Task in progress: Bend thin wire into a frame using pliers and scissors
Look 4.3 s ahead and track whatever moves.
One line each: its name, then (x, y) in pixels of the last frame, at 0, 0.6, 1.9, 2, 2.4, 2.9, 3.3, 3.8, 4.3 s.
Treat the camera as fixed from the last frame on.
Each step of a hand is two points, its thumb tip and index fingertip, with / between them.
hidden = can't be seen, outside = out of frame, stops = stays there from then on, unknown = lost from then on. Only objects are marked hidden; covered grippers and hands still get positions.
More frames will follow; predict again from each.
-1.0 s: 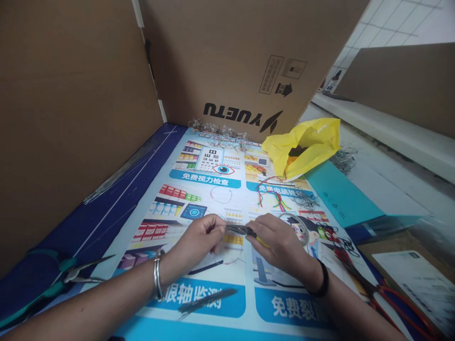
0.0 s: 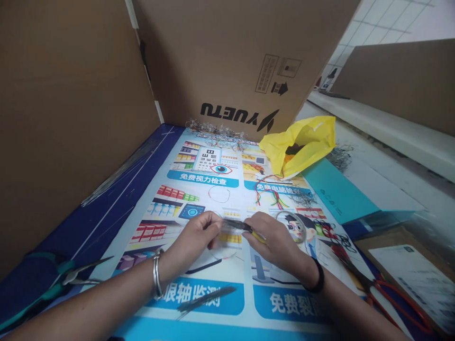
yellow-handled needle-nose pliers: (247, 228) (243, 226) (257, 222) (255, 222) (247, 222) (251, 225) stops
thin wire loop frame: (220, 240) (218, 230) (211, 223) (212, 222) (218, 229) (215, 228) (215, 230) (218, 231) (221, 241)
left hand: (223, 223)/(220, 232) (219, 216)/(217, 225) (208, 211)/(209, 215) (209, 210)/(209, 215) (218, 216)/(216, 224) (216, 214)/(213, 222) (218, 215)/(211, 224) (218, 217)/(213, 225) (224, 224)/(219, 232)
right hand: (247, 233)/(244, 228) (229, 253)/(238, 223) (250, 228)/(251, 220) (245, 232)/(250, 218) (231, 240)/(241, 218) (248, 234)/(247, 227) (247, 235)/(247, 232) (244, 237)/(249, 232) (247, 230)/(246, 229)

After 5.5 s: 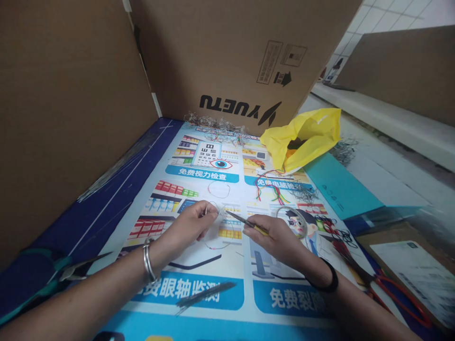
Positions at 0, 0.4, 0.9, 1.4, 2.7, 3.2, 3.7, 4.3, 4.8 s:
yellow-handled needle-nose pliers: (250, 224) (249, 225) (243, 230) stops
thin wire loop frame: (216, 227) (217, 235) (212, 244) stops
left hand: (218, 214)/(216, 218) (220, 215)/(221, 206) (222, 226)/(218, 229) (221, 234)/(219, 241) (223, 232)/(217, 239) (224, 233)/(218, 238) (219, 232)/(217, 237) (216, 230)/(217, 235) (217, 230)/(215, 233)
right hand: (246, 228)/(251, 236) (246, 230)/(251, 238) (241, 237)/(246, 241) (238, 240)/(238, 238) (238, 239)/(241, 235) (236, 240)/(239, 234) (241, 246)/(241, 236) (241, 242)/(242, 235) (242, 240)/(242, 236)

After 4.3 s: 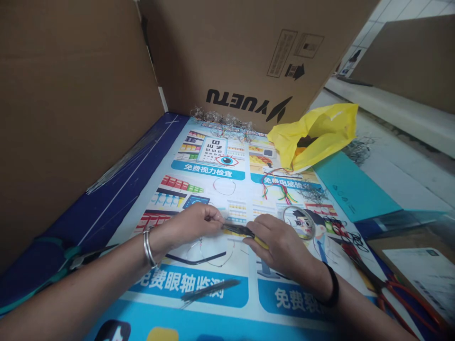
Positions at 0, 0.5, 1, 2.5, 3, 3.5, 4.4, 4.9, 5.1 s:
yellow-handled needle-nose pliers: (247, 232) (248, 231) (249, 235) (250, 221) (229, 209) (226, 210) (244, 209) (238, 214) (238, 215)
thin wire loop frame: (216, 243) (216, 243) (216, 245) (193, 205) (182, 197) (184, 200) (202, 223) (209, 232) (208, 231)
left hand: (221, 227)/(222, 232) (222, 227)/(220, 231) (225, 233)/(225, 237) (199, 188)/(197, 195) (187, 176)/(184, 183) (192, 182)/(189, 188) (209, 210)/(206, 215) (217, 212)/(218, 217) (216, 212)/(217, 218)
right hand: (247, 240)/(248, 234) (247, 239)/(248, 234) (249, 244)/(248, 235) (247, 228)/(250, 227) (227, 217)/(235, 214) (224, 219)/(231, 216) (244, 215)/(251, 215) (250, 219)/(245, 213) (243, 221)/(245, 218)

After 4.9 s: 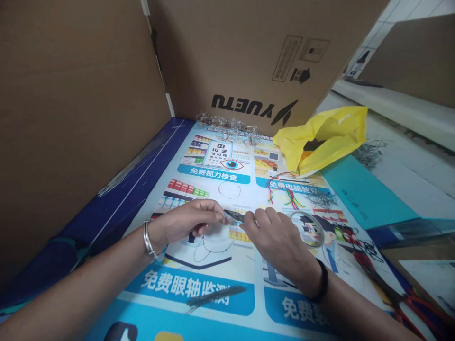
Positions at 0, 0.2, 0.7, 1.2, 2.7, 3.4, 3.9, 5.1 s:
yellow-handled needle-nose pliers: (243, 219) (244, 220) (244, 224) (248, 225) (253, 227) (253, 229) (252, 231) (257, 226)
left hand: (223, 217)/(223, 221) (222, 217)/(223, 222) (218, 223)/(221, 227) (219, 219)/(221, 222) (217, 231)/(219, 233) (218, 223)/(215, 227) (219, 222)/(216, 228) (214, 228)/(218, 233)
right hand: (256, 224)/(250, 218) (249, 225)/(251, 223) (243, 229)/(247, 236) (245, 231)/(247, 230) (258, 233)/(259, 225) (266, 233)/(258, 226) (264, 234)/(258, 226) (259, 230)/(261, 223)

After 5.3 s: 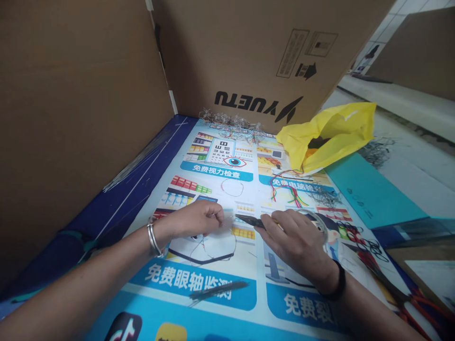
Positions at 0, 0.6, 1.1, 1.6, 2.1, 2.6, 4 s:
yellow-handled needle-nose pliers: (258, 223) (256, 226) (258, 224) (260, 227) (253, 231) (253, 230) (249, 234)
right hand: (260, 227)/(263, 220) (265, 229)/(261, 221) (263, 228)/(264, 222) (260, 231)/(262, 222) (252, 236)/(255, 227) (253, 235)/(256, 227) (250, 239)/(255, 235)

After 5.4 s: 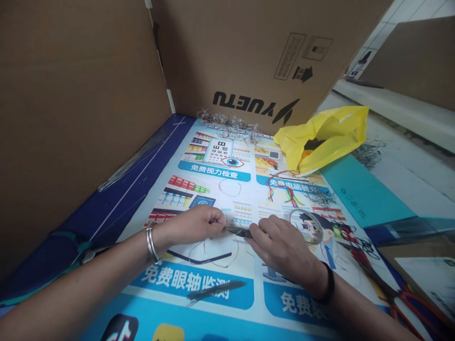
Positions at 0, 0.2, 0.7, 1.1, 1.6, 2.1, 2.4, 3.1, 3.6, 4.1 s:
yellow-handled needle-nose pliers: (247, 233) (248, 232) (251, 233) (250, 236) (247, 242) (251, 234) (252, 234) (267, 243) (262, 230) (257, 231)
thin wire loop frame: (219, 242) (219, 242) (219, 242) (217, 245) (213, 254) (217, 244) (217, 242) stops
left hand: (224, 229)/(219, 236) (224, 227)/(219, 234) (226, 228)/(222, 234) (223, 234)/(219, 242) (220, 241)/(220, 249) (223, 229)/(219, 238) (222, 226)/(221, 234) (220, 226)/(221, 233) (222, 228)/(221, 234) (223, 224)/(221, 229)
right hand: (249, 238)/(254, 235) (249, 238)/(254, 236) (251, 238)/(254, 246) (250, 247)/(247, 235) (249, 250)/(252, 240) (250, 242)/(251, 237) (252, 242)/(251, 234) (271, 251)/(269, 247) (264, 239)/(261, 229) (256, 237)/(260, 236)

